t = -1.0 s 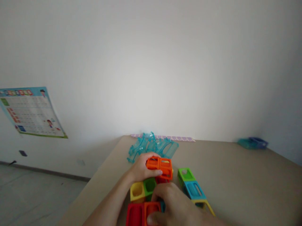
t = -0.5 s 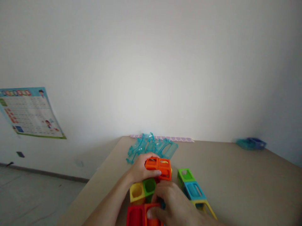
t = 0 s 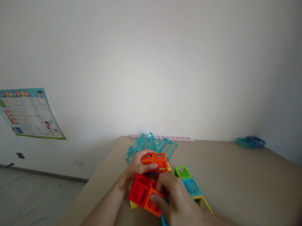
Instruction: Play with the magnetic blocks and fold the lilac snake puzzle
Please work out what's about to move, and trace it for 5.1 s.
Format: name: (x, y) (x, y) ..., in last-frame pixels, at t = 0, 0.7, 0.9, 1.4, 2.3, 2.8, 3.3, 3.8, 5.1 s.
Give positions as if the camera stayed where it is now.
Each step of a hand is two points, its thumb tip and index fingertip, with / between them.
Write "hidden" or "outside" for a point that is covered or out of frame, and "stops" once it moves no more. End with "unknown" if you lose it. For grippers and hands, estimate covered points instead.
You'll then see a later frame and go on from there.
orange two-cube magnetic block: (155, 162) (128, 203) (130, 204) (143, 151) (151, 156) (157, 151) (199, 164) (235, 174) (241, 176)
orange magnetic cube: (155, 201) (148, 213) (152, 209) (169, 150) (171, 156) (177, 153) (215, 164) (264, 176) (269, 180)
red magnetic cube: (140, 190) (138, 197) (137, 200) (135, 208) stops
left hand: (156, 165)/(155, 155) (125, 189)/(140, 197) (119, 196)/(142, 200) (139, 156)/(145, 146) (154, 166)/(152, 151) (151, 161)/(149, 143) (155, 165)/(156, 161) (156, 168)/(159, 165) (154, 168)/(152, 172)
right hand: (157, 197)/(161, 197) (151, 212)/(153, 215) (154, 204)/(153, 209) (172, 154)/(173, 160) (165, 164)/(165, 154) (169, 158)/(168, 148) (218, 165)/(211, 159) (229, 179)/(227, 164) (167, 164)/(168, 167)

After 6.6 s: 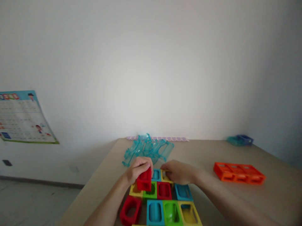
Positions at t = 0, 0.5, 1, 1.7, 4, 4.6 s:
red magnetic cube: (144, 180) (140, 178) (142, 180) (142, 180) (137, 150) (149, 163)
red magnetic cube: (164, 191) (164, 191) (164, 185) (164, 178) (147, 153) (159, 173)
red magnetic cube: (131, 210) (131, 210) (131, 210) (131, 210) (131, 210) (123, 205)
left hand: (152, 163)/(152, 176) (147, 162)/(147, 174) (149, 163)/(151, 175) (149, 162)/(152, 174) (139, 149)/(141, 148) (150, 164)/(151, 160)

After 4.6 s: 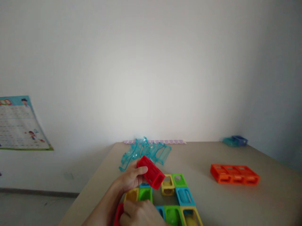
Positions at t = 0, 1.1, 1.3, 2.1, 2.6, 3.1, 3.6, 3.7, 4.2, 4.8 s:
red magnetic cube: (145, 168) (130, 151) (128, 149) (132, 152) (135, 157) (222, 197) (247, 206) stops
red magnetic cube: (156, 178) (140, 150) (137, 149) (144, 151) (146, 154) (241, 200) (270, 212) stops
red magnetic cube: (118, 214) (152, 149) (150, 149) (155, 151) (158, 152) (260, 194) (285, 206) (291, 209) stops
left hand: (147, 169)/(148, 165) (137, 153)/(133, 144) (134, 151)/(135, 146) (140, 155)/(130, 143) (144, 162)/(137, 149) (138, 156)/(138, 146) (136, 157)/(138, 150) (136, 157)/(138, 150) (137, 159)/(139, 152) (147, 171)/(151, 173)
right hand: outside/(124, 225) (153, 150)/(158, 153) (154, 156)/(156, 158) (152, 159)/(152, 138) (152, 160)/(150, 148) (249, 196)/(234, 179) (231, 179)/(223, 162) (222, 177)/(215, 163) (227, 184)/(216, 168) (181, 179)/(177, 172)

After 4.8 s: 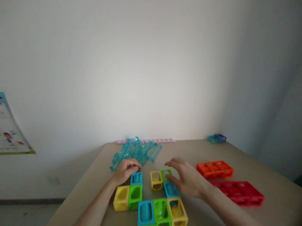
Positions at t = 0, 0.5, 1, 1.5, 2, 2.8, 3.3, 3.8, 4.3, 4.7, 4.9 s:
blue magnetic cube: (136, 179) (137, 178) (138, 180) (135, 163) (141, 181) (140, 182) (140, 181) (141, 181) (138, 182) stops
blue magnetic cube: (171, 190) (171, 190) (171, 190) (171, 190) (167, 190) (165, 187) (167, 187) (174, 166) (157, 184) (156, 185) (159, 186)
left hand: (138, 169)/(142, 170) (142, 172)/(139, 176) (143, 172)/(141, 176) (132, 155)/(133, 161) (142, 167)/(149, 174) (141, 168)/(149, 176) (141, 168)/(148, 175) (142, 168)/(148, 175) (138, 167)/(142, 178) stops
right hand: (169, 174)/(166, 168) (137, 209)/(142, 183) (135, 211)/(140, 206) (146, 195)/(147, 197) (167, 175)/(163, 168) (163, 181)/(159, 174) (171, 185)/(160, 173) (176, 171)/(166, 161) (162, 175)/(156, 173) (160, 176)/(154, 175) (161, 175)/(156, 176)

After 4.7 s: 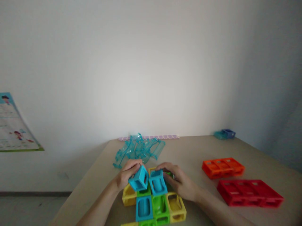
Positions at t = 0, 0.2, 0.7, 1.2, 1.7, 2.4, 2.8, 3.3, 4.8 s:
blue magnetic cube: (139, 179) (139, 178) (143, 170) (148, 177) (147, 177) (146, 176) (146, 175) (147, 174) (147, 177)
blue magnetic cube: (158, 183) (161, 184) (163, 170) (158, 164) (150, 165) (146, 161) stops
blue magnetic cube: (144, 208) (144, 208) (144, 208) (144, 208) (144, 208) (143, 209) (142, 208) (145, 205) (160, 193)
left hand: (140, 164)/(144, 175) (140, 162)/(143, 174) (143, 167)/(140, 165) (151, 185)/(151, 158) (152, 185)/(150, 160) (150, 172)/(148, 166) (149, 173)/(145, 172) (150, 171)/(147, 167) (150, 169)/(147, 165)
right hand: (163, 173)/(156, 171) (164, 173)/(158, 173) (171, 166)/(165, 161) (166, 162)/(162, 159) (157, 170)/(155, 160) outside/(143, 216) outside/(137, 215) (152, 216)/(143, 205) (163, 213)/(159, 192)

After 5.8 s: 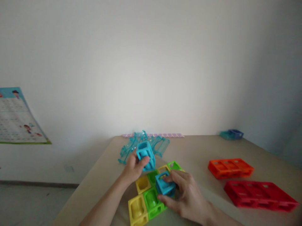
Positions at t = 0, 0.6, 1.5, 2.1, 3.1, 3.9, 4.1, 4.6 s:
blue magnetic cube: (149, 163) (144, 204) (140, 199) (136, 200) (139, 201) (155, 183) (145, 148) (144, 150)
blue magnetic cube: (144, 151) (154, 181) (153, 182) (153, 188) (156, 188) (161, 167) (156, 158) (157, 160)
blue magnetic cube: (165, 184) (170, 180) (165, 169) (172, 175) (178, 179) (167, 151) (167, 171) (169, 171)
left hand: (147, 156)/(147, 156) (147, 193)/(158, 189) (148, 186)/(161, 184) (146, 188)/(152, 192) (150, 179)/(154, 189) (153, 169)/(159, 160) (157, 170)/(160, 163) (149, 156)/(154, 162)
right hand: (161, 196)/(165, 184) (162, 187)/(163, 181) (174, 173)/(166, 161) (171, 174)/(167, 167) (171, 169)/(173, 166) (182, 164)/(167, 153) (165, 176)/(164, 156) (167, 171)/(163, 158)

